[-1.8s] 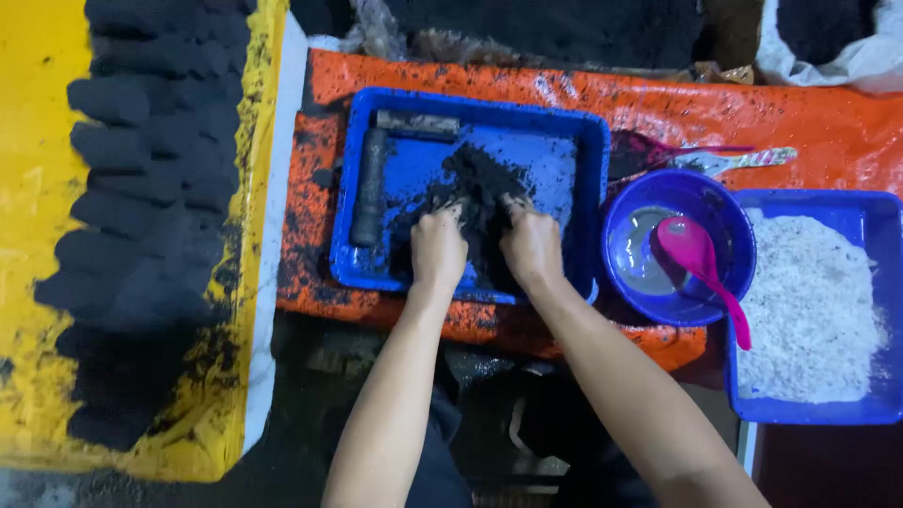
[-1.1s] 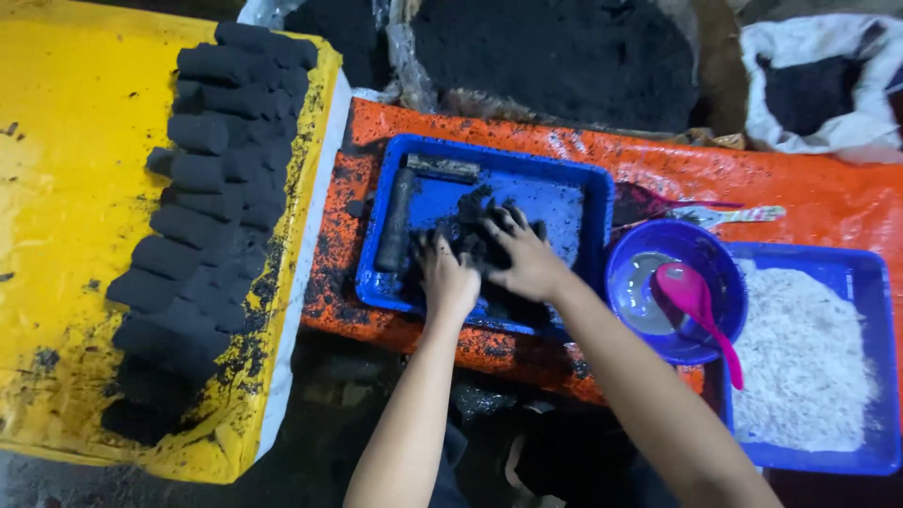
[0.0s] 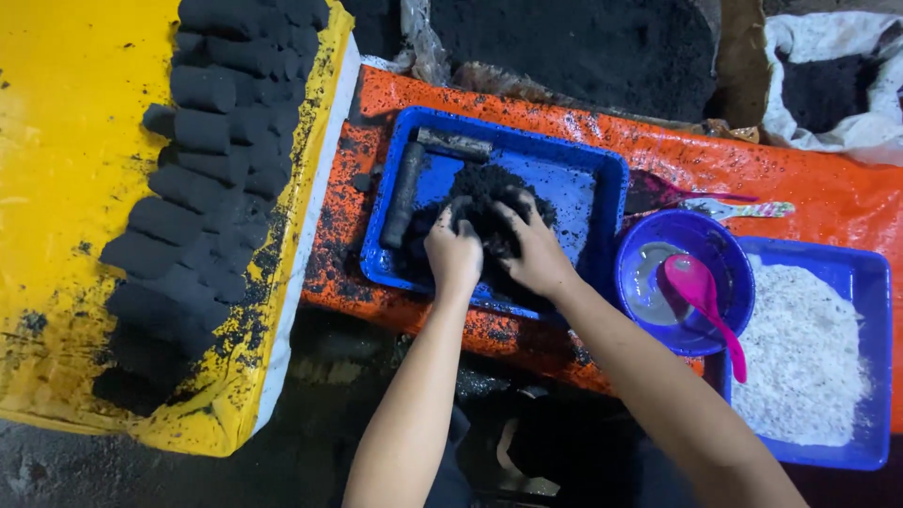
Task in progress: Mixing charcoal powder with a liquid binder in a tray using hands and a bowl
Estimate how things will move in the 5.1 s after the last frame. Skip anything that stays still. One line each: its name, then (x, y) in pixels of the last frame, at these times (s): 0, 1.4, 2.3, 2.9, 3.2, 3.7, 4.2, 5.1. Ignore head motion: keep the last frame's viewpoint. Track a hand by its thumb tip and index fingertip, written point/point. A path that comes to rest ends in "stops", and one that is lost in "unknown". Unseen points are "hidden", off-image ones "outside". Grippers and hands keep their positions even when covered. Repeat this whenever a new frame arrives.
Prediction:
dark plunger rod: (404, 195) (404, 195) (426, 152) (347, 124) (348, 135) (345, 136) (336, 178) (336, 178)
short metal tube mold: (454, 144) (454, 144) (459, 150) (366, 190) (362, 193) (356, 199) (350, 204) (350, 204)
black charcoal mixture: (487, 214) (529, 233) (483, 242) (483, 242) (483, 242) (483, 242) (490, 246) (508, 245)
left hand: (463, 221)/(463, 203) (522, 191)/(504, 175) (416, 178)/(414, 155) (335, 139)/(333, 128) (337, 141)/(342, 143) (377, 167)/(361, 130) (417, 271)/(444, 196) (470, 260)/(474, 184)
right hand: (496, 251)/(491, 201) (534, 206)/(543, 189) (478, 160)/(484, 155) (366, 202)/(372, 186) (357, 217)/(363, 210) (452, 244)/(463, 218) (536, 299)/(512, 224) (509, 265)/(517, 194)

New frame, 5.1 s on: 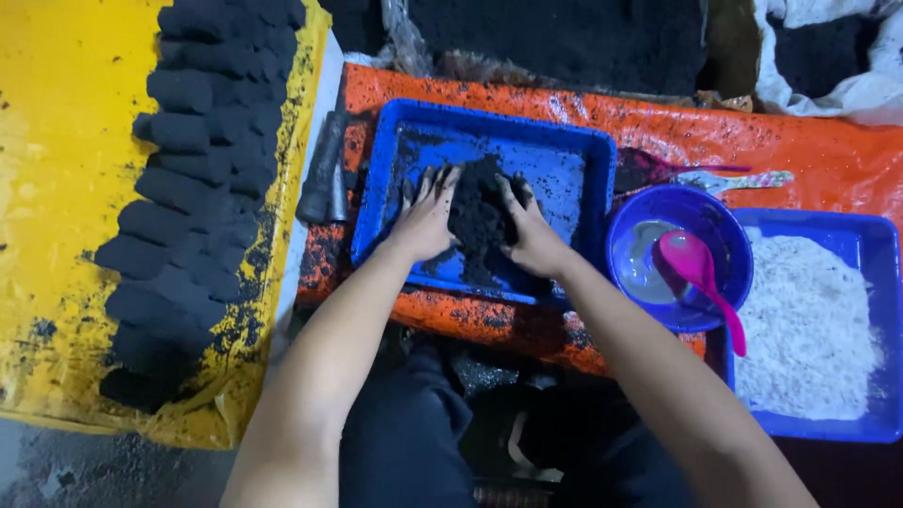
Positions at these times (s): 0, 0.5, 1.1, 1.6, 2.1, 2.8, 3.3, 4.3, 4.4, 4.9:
black charcoal mixture: (480, 216) (470, 213) (486, 198) (497, 208) (499, 206) (486, 207) (484, 205) (480, 209) stops
left hand: (458, 241)/(457, 165) (468, 252)/(457, 167) (458, 218)/(463, 181) (496, 226)/(490, 189) (483, 185)/(479, 173) (461, 187)/(470, 173) (462, 194)/(473, 178) (458, 256)/(445, 177) (422, 275)/(430, 190) (467, 265)/(451, 171)
right hand: (497, 244)/(500, 172) (473, 239)/(463, 185) (499, 189)/(502, 164) (510, 211)/(517, 196) (511, 209)/(518, 181) (503, 216)/(511, 198) (512, 208)/(493, 180) (506, 224)/(525, 163) (513, 270)/(512, 194) (479, 254)/(499, 182)

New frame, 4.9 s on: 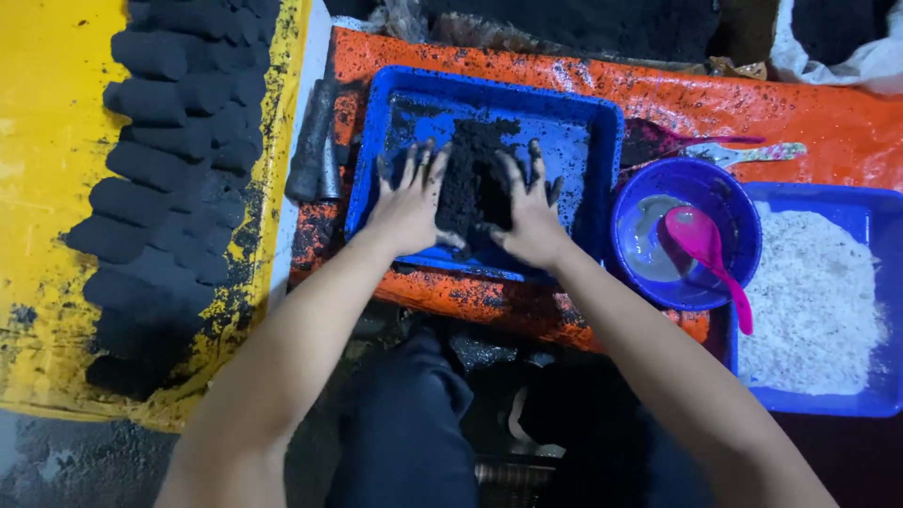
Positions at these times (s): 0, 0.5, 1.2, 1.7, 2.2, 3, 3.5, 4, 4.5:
black charcoal mixture: (476, 183) (485, 177) (486, 181) (492, 180) (484, 181) (489, 182) (495, 186) (479, 191) (491, 179)
left hand: (466, 243)/(449, 142) (483, 224)/(464, 132) (465, 132)/(439, 101) (463, 133)/(440, 106) (479, 163)/(475, 134) (460, 199)/(444, 172) (477, 158)/(462, 151) (457, 153)/(445, 135) (467, 188)/(473, 163)
right hand: (479, 230)/(500, 154) (501, 165)/(530, 135) (563, 147)/(581, 132) (538, 126)/(544, 108) (485, 157)/(482, 129) (521, 205)/(536, 175) (538, 162)/(540, 152) (477, 135)/(468, 122) (508, 209)/(503, 178)

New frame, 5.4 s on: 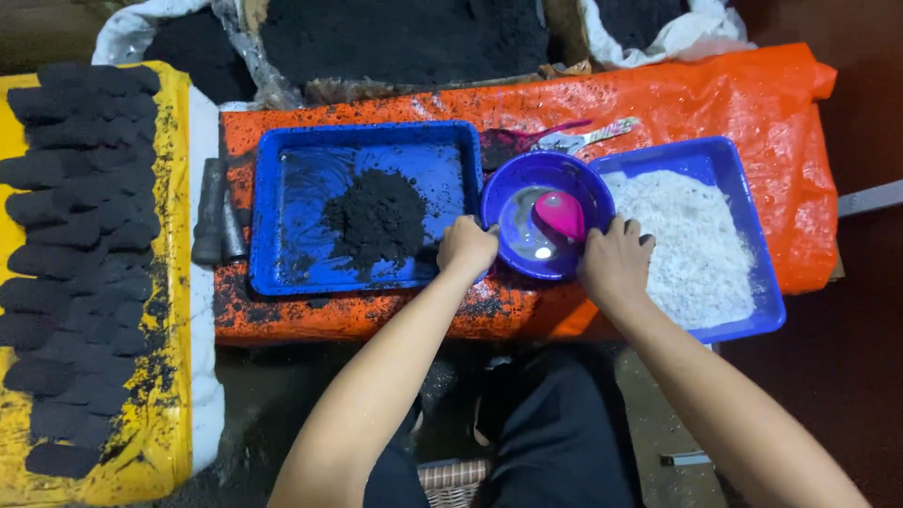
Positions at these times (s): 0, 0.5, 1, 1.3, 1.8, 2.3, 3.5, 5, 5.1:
round blue plastic bowl: (547, 214) (519, 190) (378, 136) (310, 134) (316, 127) (322, 118) (316, 132) (289, 108) (297, 104)
large pink plastic spoon: (573, 224) (564, 178) (375, 132) (370, 178) (364, 94) (389, 133) (386, 133) (358, 102) (357, 68)
left hand: (500, 230)/(487, 234) (461, 197)/(455, 195) (298, 159)/(292, 147) (244, 166)/(229, 146) (245, 156)/(222, 130) (248, 148)/(227, 120) (234, 165)/(212, 135) (202, 137)/(178, 106) (209, 135)/(180, 100)
right hand: (588, 252)/(595, 246) (583, 220)/(594, 191) (409, 154)/(390, 134) (392, 193)/(377, 167) (397, 126)/(379, 90) (418, 159)/(407, 133) (422, 165)/(402, 127) (406, 125)/(375, 96) (395, 94)/(376, 67)

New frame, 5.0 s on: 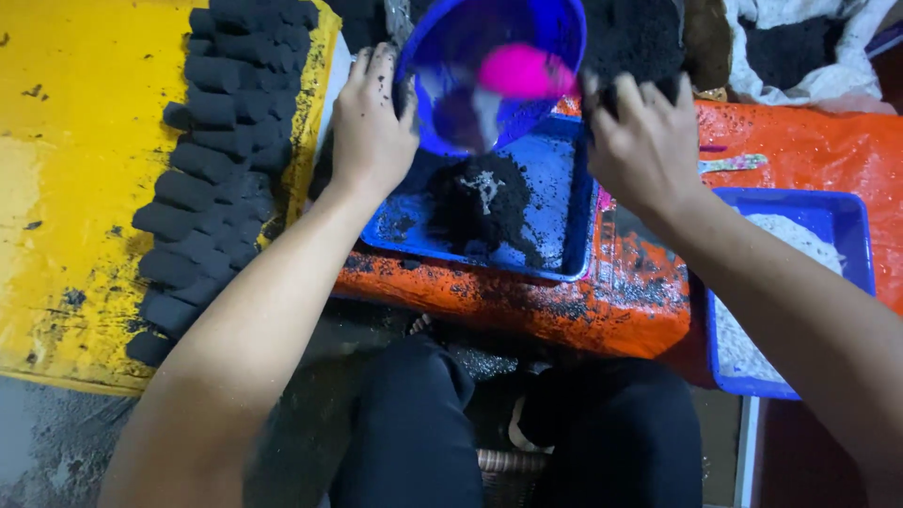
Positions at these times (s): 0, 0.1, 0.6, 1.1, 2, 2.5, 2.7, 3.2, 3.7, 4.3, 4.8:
round blue plastic bowl: (491, 68) (500, 65) (507, 56) (510, 42) (531, 46) (531, 45) (522, 43) (558, 50) (546, 65) (548, 97) (663, 201)
large pink plastic spoon: (550, 76) (570, 41) (516, 92) (515, 88) (525, 117) (533, 75) (529, 113) (576, 100) (550, 163) (592, 158) (727, 227)
left hand: (407, 79)/(394, 44) (414, 77)/(397, 39) (417, 82)/(399, 42) (404, 45)/(381, 5) (422, 83)/(408, 37) (425, 80)/(420, 46) (411, 75)/(409, 49) (449, 98)/(449, 64) (448, 97)/(451, 63) (473, 108)/(474, 84) (607, 211)/(597, 207)
right hand: (605, 107)/(588, 72) (619, 73)/(608, 42) (547, 127)/(549, 91) (575, 112)/(564, 103) (558, 173)/(557, 118) (580, 101)/(569, 76) (573, 143)/(558, 101) (586, 168)/(605, 124) (586, 205)/(581, 166) (632, 204)/(634, 162) (772, 243)/(758, 225)

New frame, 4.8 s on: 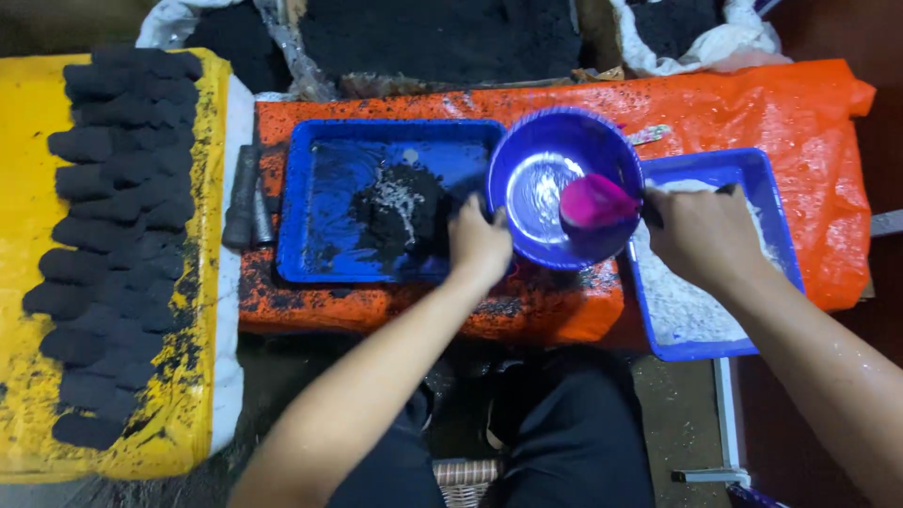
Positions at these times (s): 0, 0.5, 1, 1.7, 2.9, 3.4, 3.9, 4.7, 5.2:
round blue plastic bowl: (564, 188) (574, 232) stops
large pink plastic spoon: (618, 205) (616, 233) (603, 239) stops
left hand: (500, 210)/(492, 208) (521, 253)/(516, 261) (380, 253)/(351, 184) (375, 212)/(387, 193) (371, 205)/(365, 167) (378, 195)/(377, 186) (385, 189)/(378, 166) (391, 228)/(388, 179) (379, 211)/(390, 185)
right hand: (651, 215)/(640, 199) (639, 249)/(639, 240) (400, 208)/(406, 173) (412, 207)/(394, 193) (409, 203)/(396, 183) (430, 199)/(430, 196) (424, 193)/(420, 187) (412, 234)/(400, 175) (426, 206)/(408, 185)

